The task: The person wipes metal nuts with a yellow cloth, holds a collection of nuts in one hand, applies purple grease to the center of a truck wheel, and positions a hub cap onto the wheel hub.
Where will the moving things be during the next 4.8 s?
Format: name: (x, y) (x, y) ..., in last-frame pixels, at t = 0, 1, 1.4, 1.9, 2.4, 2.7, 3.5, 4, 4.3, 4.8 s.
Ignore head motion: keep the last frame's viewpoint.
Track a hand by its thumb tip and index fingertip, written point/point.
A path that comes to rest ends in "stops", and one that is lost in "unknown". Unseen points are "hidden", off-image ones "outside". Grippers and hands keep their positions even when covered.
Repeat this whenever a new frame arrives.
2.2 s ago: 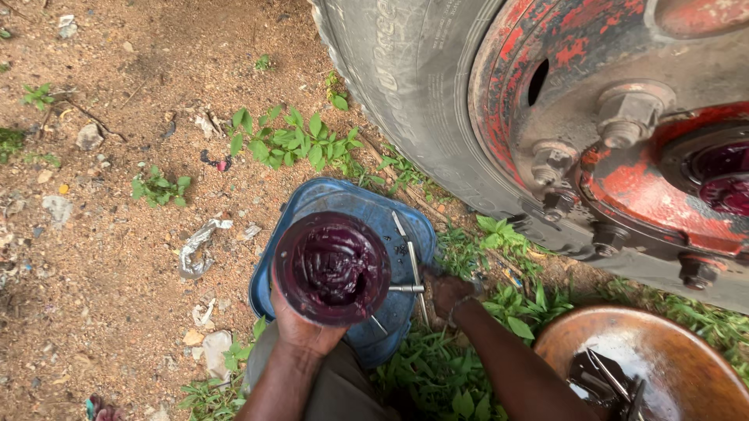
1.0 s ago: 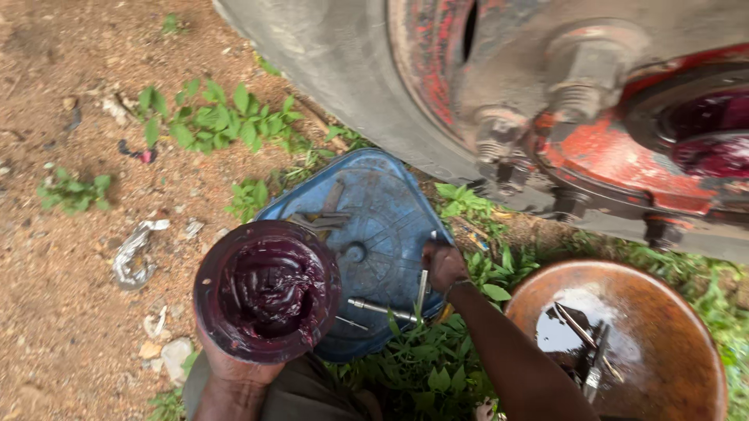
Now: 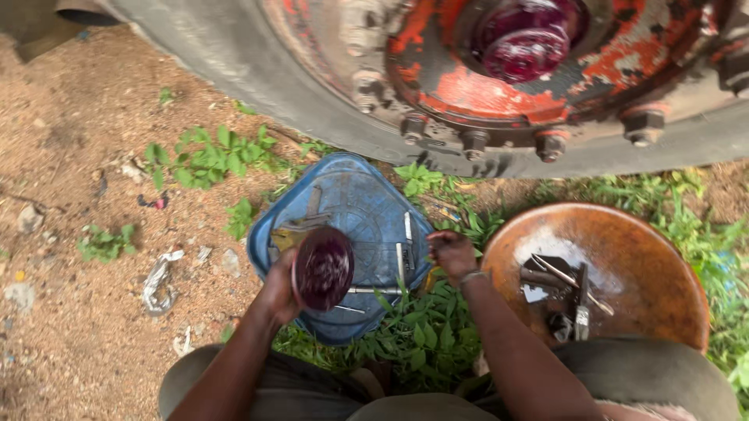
grease-filled hub cap: (323, 268) (375, 229) stops
metal T-handle socket wrench: (396, 291) (393, 272) (408, 270) stops
handful of small metal nuts: hidden hidden hidden hidden hidden (412, 258) (451, 242) (451, 234) (470, 232) (528, 245)
dark-handled cleaning brush: (582, 304) (582, 304) (582, 304) (582, 304) (582, 304) (582, 304) (569, 276) (570, 269) (579, 261) (571, 250)
left hand: (294, 249)/(321, 243) (402, 288)/(387, 287) (385, 257)/(364, 250) (406, 276)/(408, 254) (408, 276)/(409, 267) (423, 256)/(417, 250) (452, 216)/(455, 232) (446, 211)/(460, 220) (464, 209)/(483, 217) (534, 219)/(548, 230)
right hand: (430, 244)/(428, 240) (438, 273)/(436, 274) (448, 267)/(446, 266) (467, 278)/(465, 281) (464, 275)/(461, 277) (462, 245)/(458, 246) (570, 293)/(582, 293) (546, 265)/(558, 266) (564, 259)/(564, 257) (560, 254)/(557, 239)

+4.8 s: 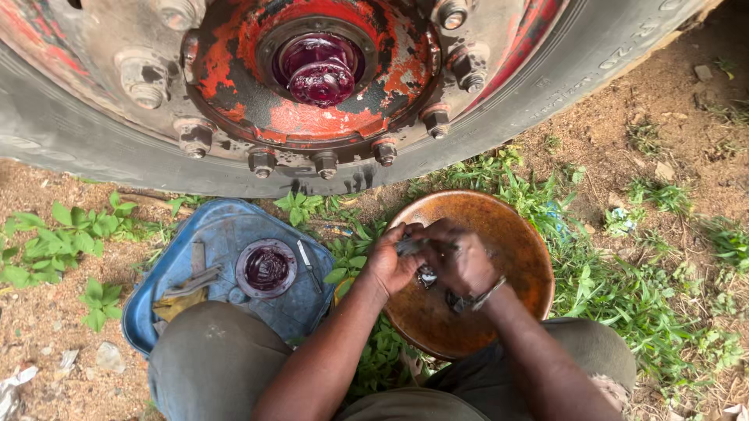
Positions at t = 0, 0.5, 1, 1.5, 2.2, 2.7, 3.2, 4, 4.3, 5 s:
handful of small metal nuts: (406, 247) (420, 253) (431, 255) (433, 253) (435, 252) (427, 251) (432, 242) (429, 247) (395, 236) (211, 338)
dark-handled cleaning brush: (431, 243) (435, 253) (448, 254) (507, 244) (503, 241) (486, 250) (496, 241) (485, 280) (471, 270) (473, 302)
left hand: (405, 222)/(419, 229) (421, 228)/(434, 227) (433, 234)/(446, 231) (425, 234)/(438, 238) (434, 237)/(449, 233) (413, 219)/(424, 230) (423, 226)/(437, 225) (427, 218)/(434, 225) (386, 208)/(399, 218) (182, 317)/(205, 320)
right hand: (428, 248)/(421, 236) (443, 247)/(435, 242) (452, 250)/(447, 241) (470, 254)/(470, 241) (474, 247)/(472, 239) (452, 256)/(449, 242) (465, 243)/(463, 233) (480, 271)/(491, 268) (468, 262)/(477, 254) (378, 298)/(378, 292)

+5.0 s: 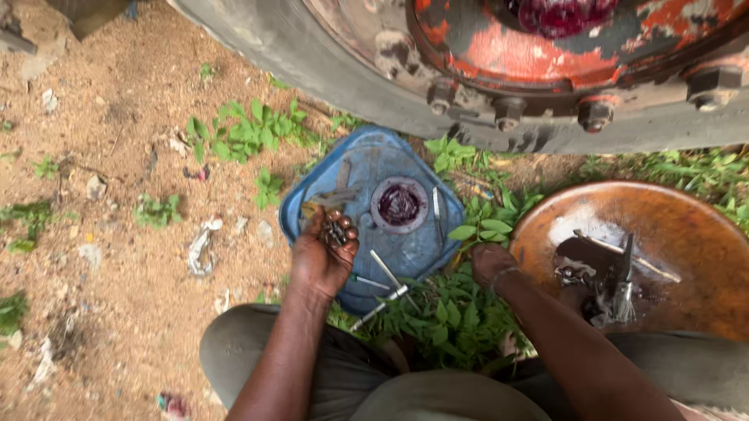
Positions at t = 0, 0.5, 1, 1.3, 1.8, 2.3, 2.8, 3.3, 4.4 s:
handful of small metal nuts: (336, 234) (383, 226) (387, 239) (390, 248) (394, 263) (415, 263) (432, 262) hidden hidden
stained yellow cloth: hidden (486, 263) (467, 300) (460, 291) (435, 313) (375, 253) (425, 272) (437, 291) (424, 252)
left hand: (318, 207)/(336, 217) (379, 193)/(389, 206) (452, 273)/(452, 264) (428, 264)/(426, 258) (398, 229)/(413, 240) (437, 261)/(404, 218) (356, 242)/(419, 225) (432, 260)/(446, 253) (391, 238)/(406, 202)
right hand: (478, 263)/(479, 258) (511, 237)/(500, 218) (487, 253)/(477, 225) (498, 287)/(489, 269) (510, 248)/(448, 254) (432, 252)/(406, 232) (449, 246)/(427, 234) (436, 243)/(445, 237) (420, 249)/(416, 263)

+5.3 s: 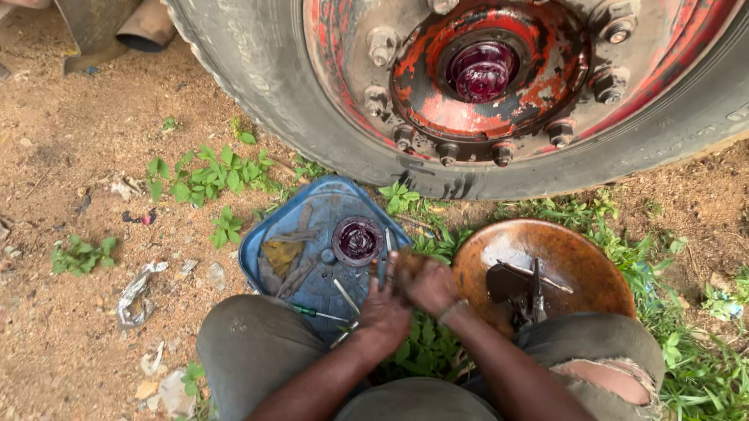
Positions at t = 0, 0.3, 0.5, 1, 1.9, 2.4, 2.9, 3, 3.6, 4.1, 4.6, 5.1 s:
stained yellow cloth: (405, 269) (377, 283) (404, 265) (410, 287) (412, 270) (415, 285) (403, 273) (403, 278) (406, 268) (408, 272) (405, 274) (412, 275)
left hand: (405, 312)/(415, 270) (403, 323)/(413, 302) (436, 331)/(436, 293) (406, 266)/(403, 249) (409, 269)/(407, 248) (418, 270)/(415, 265) (408, 272)/(400, 251) (410, 273)/(400, 258) (392, 269)/(397, 245) (402, 277)/(403, 261) (398, 272)/(403, 252) (406, 282)/(405, 258)
right hand: (400, 277)/(406, 281) (380, 301)/(390, 300) (400, 264)/(407, 268) (409, 263)/(393, 267) (411, 262)/(391, 264) (434, 258)/(411, 279) (412, 278)/(405, 253) (411, 276)/(403, 253) (431, 262)/(418, 251) (421, 270)/(416, 264) (410, 282)/(407, 273) (424, 264)/(418, 262)

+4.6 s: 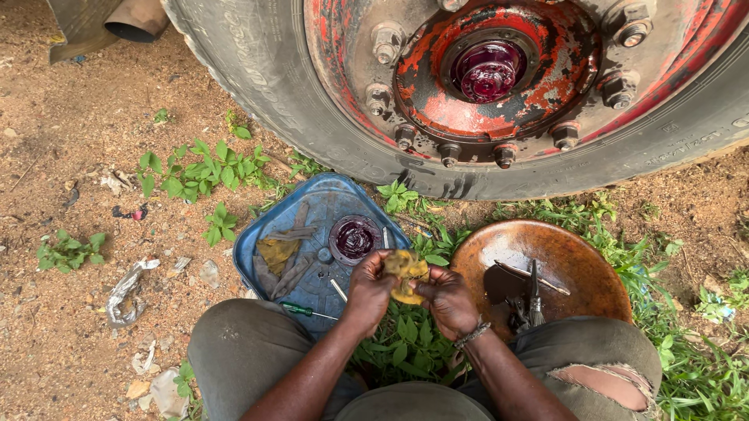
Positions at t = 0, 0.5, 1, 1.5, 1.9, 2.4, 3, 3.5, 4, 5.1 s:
handful of small metal nuts: hidden hidden hidden (422, 274) (424, 274) (426, 273) (425, 273) (417, 278) (399, 280) (406, 289)
stained yellow cloth: (406, 276) (413, 278) (411, 275) (412, 273) (409, 285) (414, 276) (416, 280) (416, 284) (417, 278) (428, 278)
left hand: (399, 274)/(405, 254) (407, 284)/(406, 260) (403, 278)/(400, 260) (393, 274)/(396, 250) (412, 272)/(395, 266) (388, 289)/(386, 275) (391, 289)/(386, 278) (383, 268)/(397, 266) (383, 258)/(402, 250) (402, 269)/(410, 268)
right hand: (411, 285)/(407, 275) (426, 267)/(420, 264) (419, 271)/(413, 268) (441, 273)/(422, 261) (419, 280)/(414, 275) (437, 262)/(427, 256) (439, 264)/(429, 261) (426, 282)/(412, 267) (426, 284)/(412, 254) (451, 264)/(425, 244)

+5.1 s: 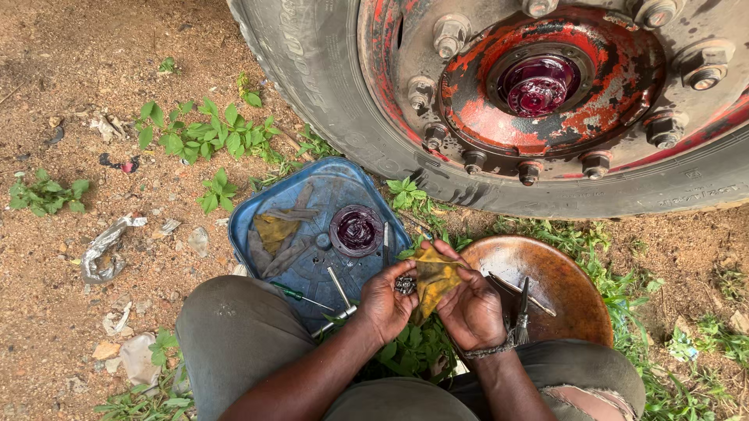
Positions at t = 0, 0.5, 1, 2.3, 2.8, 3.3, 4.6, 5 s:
handful of small metal nuts: (405, 285) (403, 284) (401, 283) (310, 235) (301, 231) (307, 224) (296, 229) (300, 229)
stained yellow cloth: (434, 278) (431, 285) (420, 275) (393, 249) (418, 313) (422, 332) (409, 306) (409, 306)
left hand: (404, 265)/(412, 266) (419, 280)/(417, 274) (405, 261)/(404, 263) (281, 213)/(309, 215) (277, 200)/(303, 205) (285, 196)/(311, 200) (272, 204)/(301, 207) (277, 205)/(306, 207)
right hand: (460, 268)/(436, 244) (450, 270)/(440, 253) (432, 290)/(438, 280) (400, 235)/(394, 231) (419, 284)/(414, 284) (429, 316)/(426, 312) (384, 281)/(384, 282) (367, 314)/(354, 311)

